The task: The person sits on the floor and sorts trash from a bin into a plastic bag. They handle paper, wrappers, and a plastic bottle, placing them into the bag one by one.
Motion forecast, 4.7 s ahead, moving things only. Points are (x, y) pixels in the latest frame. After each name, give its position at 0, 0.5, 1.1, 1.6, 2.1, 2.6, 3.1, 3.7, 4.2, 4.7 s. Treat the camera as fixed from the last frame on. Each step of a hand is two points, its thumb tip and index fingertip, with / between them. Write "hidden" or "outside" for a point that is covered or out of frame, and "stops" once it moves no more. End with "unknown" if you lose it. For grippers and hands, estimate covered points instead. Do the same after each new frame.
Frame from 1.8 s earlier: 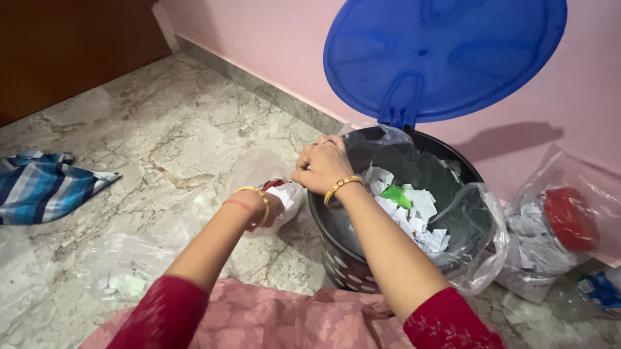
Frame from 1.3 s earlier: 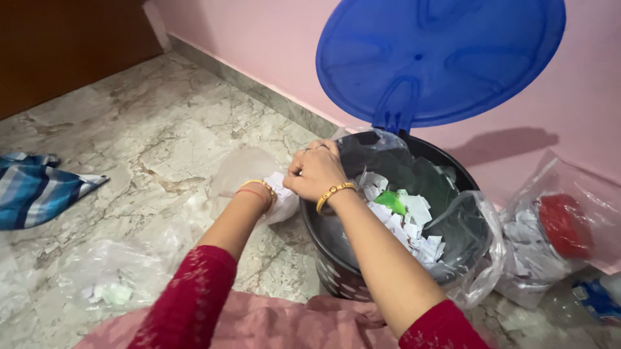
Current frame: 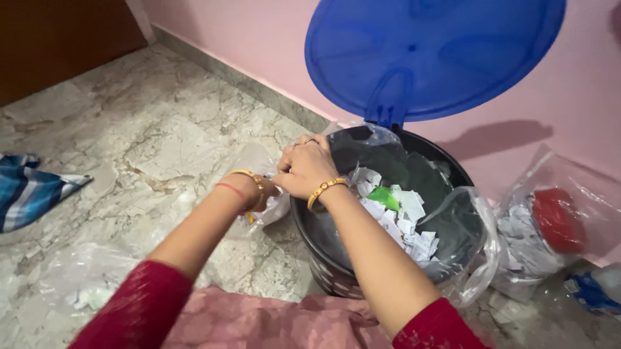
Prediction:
clear plastic bag of paper scraps: (256, 186) (263, 207) (249, 192) (247, 191) (247, 192) (247, 193) (249, 191) (247, 190) (258, 200) (257, 186)
handful of white paper scraps: (406, 231) (406, 231) (406, 231) (419, 247) (416, 237) (411, 236) (419, 240) (424, 184) (252, 166) (257, 185)
left hand: (258, 206)/(277, 195) (352, 169)/(366, 151) (406, 224)/(414, 219) (406, 240)/(417, 242) (408, 223)/(420, 229) (405, 232)/(419, 233) (415, 248)/(421, 248) (431, 176)/(433, 171) (244, 158)/(245, 154) (238, 179)/(225, 174)
right hand: (277, 181)/(284, 176) (267, 175)/(277, 150) (278, 181)/(283, 177) (278, 179)/(282, 175) (276, 178)/(282, 176) (277, 180)/(284, 179) (277, 179)/(284, 176) stops

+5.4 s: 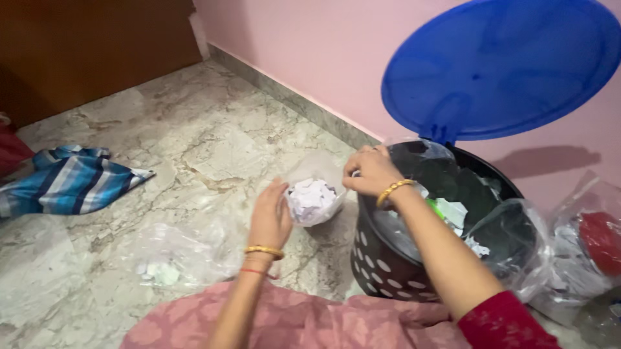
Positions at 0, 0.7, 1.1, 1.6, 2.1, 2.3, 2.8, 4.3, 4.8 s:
clear plastic bag of paper scraps: (313, 192) (321, 218) (327, 214) (326, 219) (333, 219) (333, 214) (331, 209) (325, 208) (311, 201)
left hand: (285, 200)/(287, 184) (283, 235)/(287, 204) (281, 241)/(283, 206) (285, 237)/(289, 222) (285, 249)/(288, 213) (286, 253)/(291, 216) (291, 250)/(297, 217) (291, 244)/(294, 220) (292, 244)/(296, 214)
right hand: (347, 185)/(350, 182) (308, 237)/(307, 216) (307, 211)/(312, 191) (308, 230)/(311, 219) (314, 216)/(319, 214) (319, 210)/(325, 207) (320, 222)/(324, 221) (313, 225)/(310, 217) (315, 225)/(311, 216)

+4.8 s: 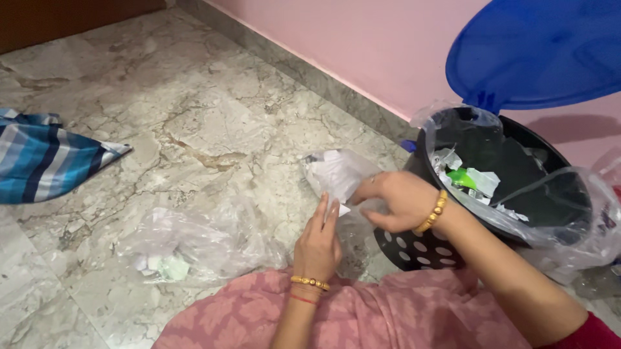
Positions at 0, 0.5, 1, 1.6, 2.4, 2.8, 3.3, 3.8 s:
black polka-dot bin with blue lid: (485, 194) (485, 196) (467, 194) (466, 201) (465, 203) (462, 203) (457, 206) (456, 207)
clear plastic bag of paper scraps: (342, 182) (358, 174) (351, 197) stops
left hand: (330, 235)/(335, 200) (369, 204)/(353, 169) (445, 162)/(411, 134) (414, 147)/(420, 118) (423, 161)/(425, 127) (417, 171)/(414, 136) (413, 173)/(413, 134) (417, 178)/(416, 137)
right hand: (367, 215)/(358, 204) (413, 148)/(414, 135) (472, 153)/(466, 103) (481, 140)/(465, 119) (481, 150)/(467, 123) (468, 152)/(457, 124) (467, 153)/(451, 125) (469, 151)/(452, 126)

